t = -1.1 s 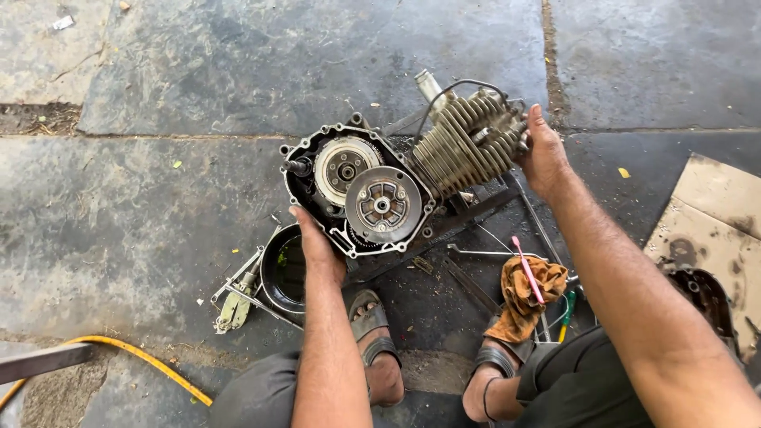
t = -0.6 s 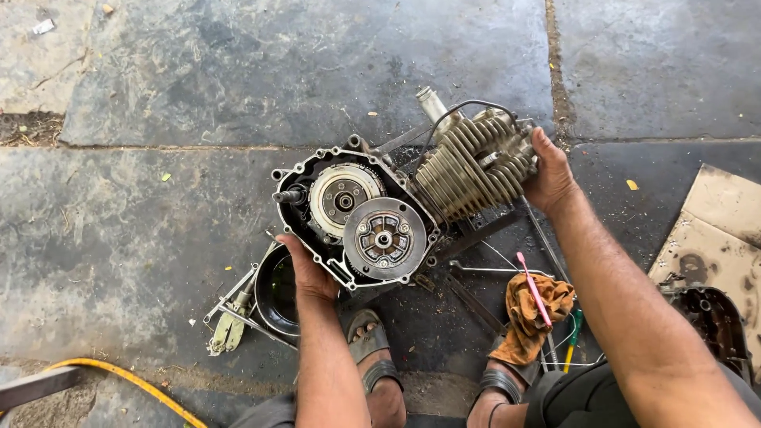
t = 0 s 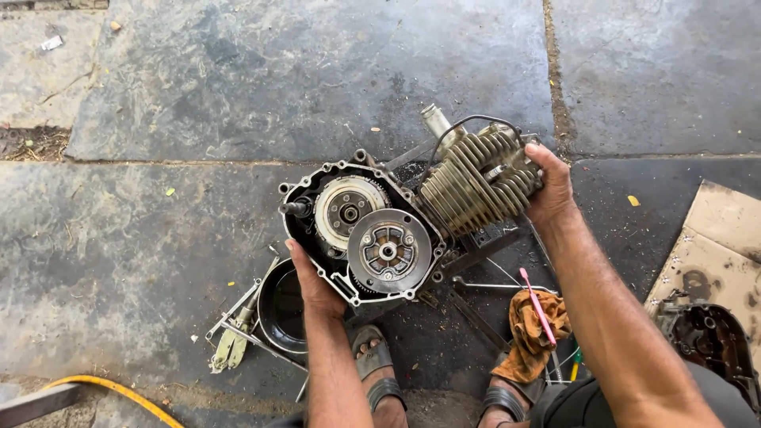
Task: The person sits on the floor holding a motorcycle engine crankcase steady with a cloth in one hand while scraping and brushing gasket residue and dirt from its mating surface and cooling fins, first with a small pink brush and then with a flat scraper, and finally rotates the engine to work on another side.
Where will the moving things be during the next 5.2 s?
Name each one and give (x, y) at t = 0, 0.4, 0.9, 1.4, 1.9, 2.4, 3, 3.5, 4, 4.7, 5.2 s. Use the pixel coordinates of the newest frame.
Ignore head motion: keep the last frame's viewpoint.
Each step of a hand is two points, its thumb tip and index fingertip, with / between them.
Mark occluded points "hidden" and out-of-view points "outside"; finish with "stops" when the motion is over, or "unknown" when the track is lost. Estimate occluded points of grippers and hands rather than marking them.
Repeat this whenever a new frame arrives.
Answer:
motorcycle engine: (407, 214) (411, 207) (424, 205) (421, 213) (417, 210) (418, 200) (413, 194) (408, 191) (415, 189) (411, 192) (409, 194)
flat dark metal scraper: (478, 321) (478, 321) (478, 321) (478, 321) (478, 321) (478, 321) (478, 321) (478, 321) (469, 309) (643, 290) (593, 294)
left hand: (285, 241)/(322, 227) (280, 249)/(310, 228) (288, 247)/(325, 226) (296, 237)/(332, 232) (304, 207)/(334, 208) (308, 187)/(337, 192) (309, 177)/(287, 191) (328, 167)/(284, 166) (329, 174)/(286, 159) (335, 171)/(273, 154) (323, 176)/(283, 155)
right hand: (531, 149)/(506, 142) (534, 123)/(526, 121) (557, 108)/(553, 107) (568, 124)/(567, 122) (550, 133)/(543, 136) (540, 123)/(528, 130) (558, 117)/(529, 134) (469, 287)/(481, 282) (474, 312)/(473, 306) (580, 237)/(569, 243) (550, 236)/(547, 229)

